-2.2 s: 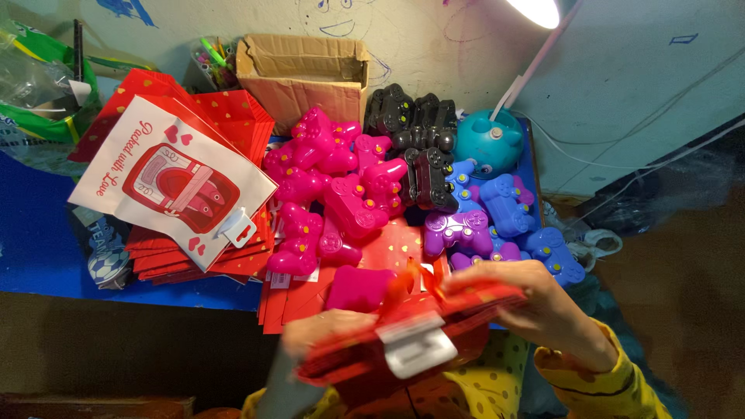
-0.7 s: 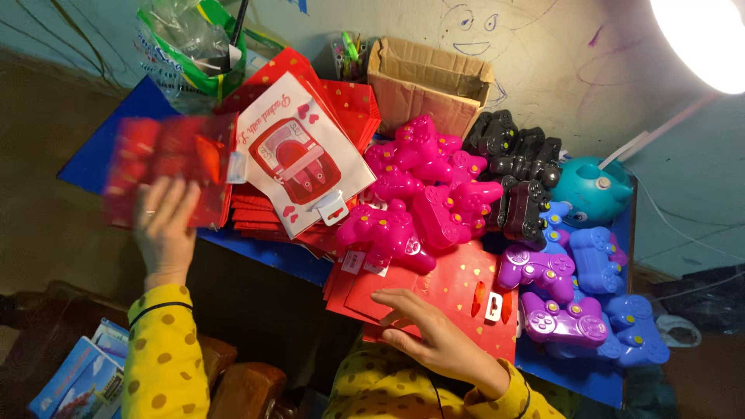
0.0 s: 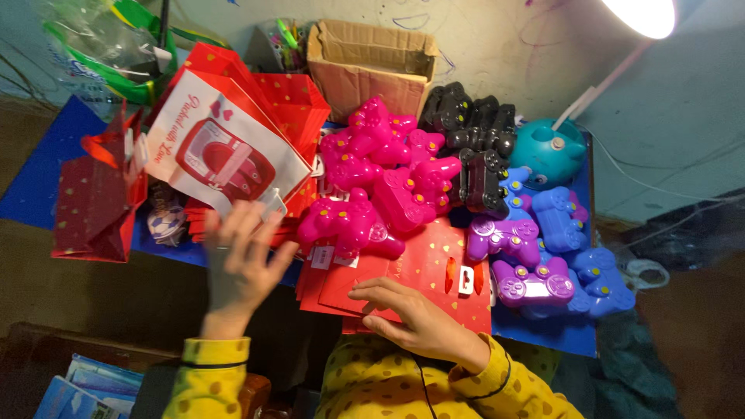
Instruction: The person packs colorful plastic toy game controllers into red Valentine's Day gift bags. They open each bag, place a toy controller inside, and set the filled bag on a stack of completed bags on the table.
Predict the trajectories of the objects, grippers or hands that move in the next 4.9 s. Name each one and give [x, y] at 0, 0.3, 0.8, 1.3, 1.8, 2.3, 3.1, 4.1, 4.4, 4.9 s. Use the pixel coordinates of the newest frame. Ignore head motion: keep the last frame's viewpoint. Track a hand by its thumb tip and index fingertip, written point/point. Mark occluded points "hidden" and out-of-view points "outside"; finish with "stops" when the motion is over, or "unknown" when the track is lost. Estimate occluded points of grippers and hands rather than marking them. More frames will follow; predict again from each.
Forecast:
red Valentine's gift bag with gold hearts: [407, 276] [407, 276] [399, 278] [400, 284] [433, 313] [421, 297] [401, 331] [454, 294] [460, 294] [441, 288]
pink toy game controller: [340, 225] [340, 225] [340, 225] [340, 225] [340, 225] [340, 225] [340, 225] [418, 306] [433, 298] hidden
left hand: [291, 243]/[273, 216] [384, 296]/[379, 270] [452, 310]/[430, 266] [408, 298]/[410, 284] [380, 303]/[393, 284] [323, 282]/[354, 250] [337, 333]/[358, 308] [375, 256]/[395, 225] [387, 243]/[400, 225] [383, 247]/[396, 224]
right hand: [366, 322]/[353, 299] [407, 325]/[400, 308] [471, 317]/[466, 301] [449, 306]/[439, 290] [402, 306]/[381, 286] [419, 336]/[405, 320] [388, 200]/[386, 177] [464, 351]/[421, 265] [464, 318]/[443, 266] [432, 303]/[412, 268]

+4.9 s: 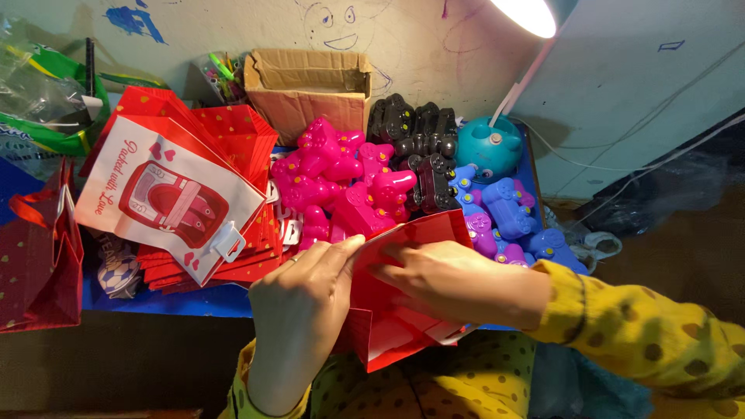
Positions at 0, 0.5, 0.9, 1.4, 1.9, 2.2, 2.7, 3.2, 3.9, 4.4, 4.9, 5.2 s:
red Valentine's gift bag with gold hearts: [402, 291] [394, 279] [364, 276] [230, 153] [191, 70] [200, 80] stops
red Valentine's gift bag with gold hearts: [366, 289] [366, 289] [366, 289] [366, 289] [366, 289] [366, 289] [357, 293] [356, 293] [409, 297] [408, 298] [428, 317] [436, 306]
left hand: [349, 260]/[357, 236] [369, 293]/[363, 277] [386, 319]/[375, 281] [162, 212]/[152, 198] [200, 146]/[199, 128] [240, 173]/[242, 152] [416, 313]/[394, 255] [379, 286]/[377, 276] [372, 316]/[391, 276] [328, 282]/[349, 249] [391, 315]/[388, 292] [381, 346]/[386, 347]
right hand: [408, 306]/[383, 275] [433, 303]/[400, 227] [408, 290]/[401, 269] [456, 227]/[454, 190] [445, 244]/[434, 221] [428, 255]/[418, 232] [431, 264]/[426, 244] [419, 279]/[411, 264] [435, 349]/[446, 339] [445, 364]/[433, 351] [440, 347]/[429, 316] [427, 319]/[414, 266]

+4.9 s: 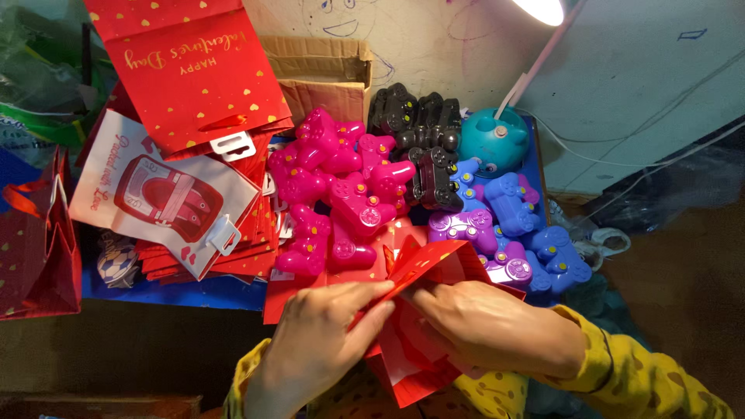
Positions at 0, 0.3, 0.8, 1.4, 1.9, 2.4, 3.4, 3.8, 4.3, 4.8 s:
red Valentine's gift bag with gold hearts: [425, 314] [433, 303] [426, 296] [410, 303] [395, 299] [367, 316] [400, 343] [392, 335] [386, 337] [402, 327]
purple toy game controller: [462, 227] [462, 227] [462, 227] [462, 227] [462, 227] [462, 227] [453, 232] [471, 217] [385, 327] [387, 322]
left hand: [389, 310]/[386, 287] [378, 341]/[383, 342] [367, 295]/[365, 279] [393, 321]/[374, 276] [344, 313]/[348, 298] [307, 283]/[304, 284] [334, 291]/[332, 276] [352, 281]/[345, 271] [361, 277]/[356, 267] [375, 263]/[369, 255]
right hand: [438, 342]/[428, 311] [425, 314]/[414, 261] [436, 315]/[410, 289] [410, 316]/[406, 292] [445, 276]/[435, 260] [396, 414]/[413, 399] [460, 245]/[466, 213] [482, 245]/[472, 195] [416, 343]/[418, 300] [404, 342]/[404, 283]

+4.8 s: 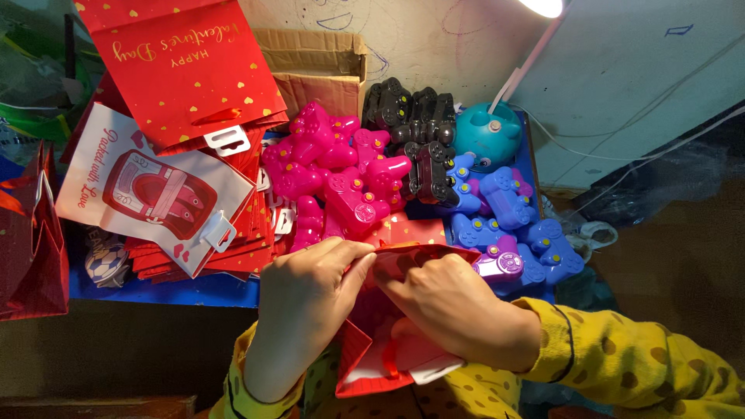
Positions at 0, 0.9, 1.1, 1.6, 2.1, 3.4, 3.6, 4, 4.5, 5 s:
red Valentine's gift bag with gold hearts: [402, 320] [397, 301] [390, 303] [386, 299] [379, 298] [309, 237] [339, 277] [407, 317] [410, 328] [456, 316]
left hand: [373, 258]/[366, 250] [320, 392]/[322, 274] [363, 384]/[321, 288] [366, 336]/[356, 289] [342, 311]/[339, 296] [233, 250]/[233, 242] [277, 293]/[277, 290] [352, 294]/[359, 284] [365, 318]/[355, 283] [391, 351]/[357, 270]
right hand: [400, 336]/[400, 277] [432, 314]/[425, 221] [426, 318]/[417, 234] [424, 310]/[411, 280] [422, 285]/[414, 275] [422, 281]/[410, 271] [432, 277]/[429, 251] [483, 316]/[445, 289] [471, 343]/[455, 325] [461, 318]/[466, 261]

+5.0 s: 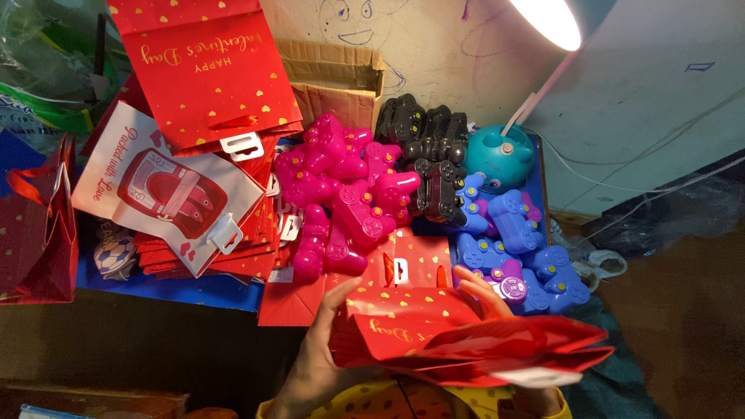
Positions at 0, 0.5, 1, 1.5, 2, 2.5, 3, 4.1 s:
red Valentine's gift bag with gold hearts: [454, 338] [431, 305] [440, 311] [427, 319] [419, 324] [407, 336] [438, 293] [386, 291]
left hand: [386, 368]/[357, 282] [371, 347]/[384, 339] [409, 377]/[371, 307] [313, 281]/[297, 258] [352, 306]/[341, 282] [350, 334]/[326, 282] [316, 338]/[331, 270] [342, 325]/[345, 296]
right hand: [460, 339]/[469, 282] [523, 296]/[487, 278] [483, 299]/[499, 260] [484, 297]/[490, 272] [467, 296]/[492, 258] [464, 298]/[470, 264] [531, 264]/[544, 228] [464, 280]/[464, 210]

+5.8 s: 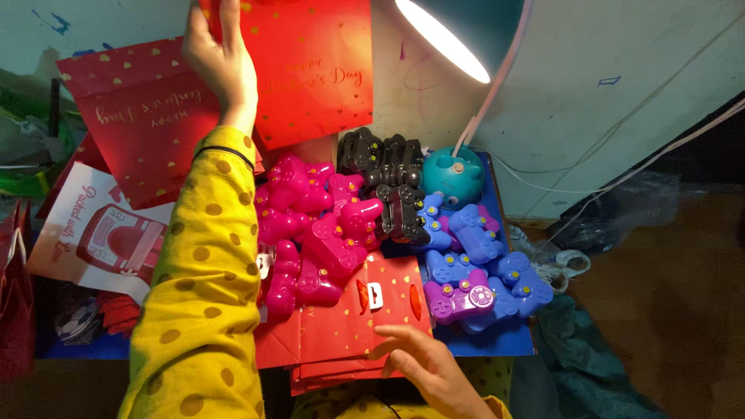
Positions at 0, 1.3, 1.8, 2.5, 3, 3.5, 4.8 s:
red Valentine's gift bag with gold hearts: [305, 70] [244, 78] [252, 113] stops
red Valentine's gift bag with gold hearts: [338, 320] [338, 320] [338, 320] [338, 320] [336, 321] [335, 323] [364, 321]
left hand: outside [217, 75]/[118, 51] [329, 276]/[292, 244] [307, 316]/[277, 296] [382, 332]/[349, 299] [357, 326]/[347, 307] [350, 348]/[350, 330]
right hand: [394, 357]/[378, 334] [366, 382]/[351, 364] [370, 333]/[357, 317] [375, 328]/[373, 300] [381, 327]/[388, 290] [381, 326]/[388, 292] [412, 378]/[391, 363]

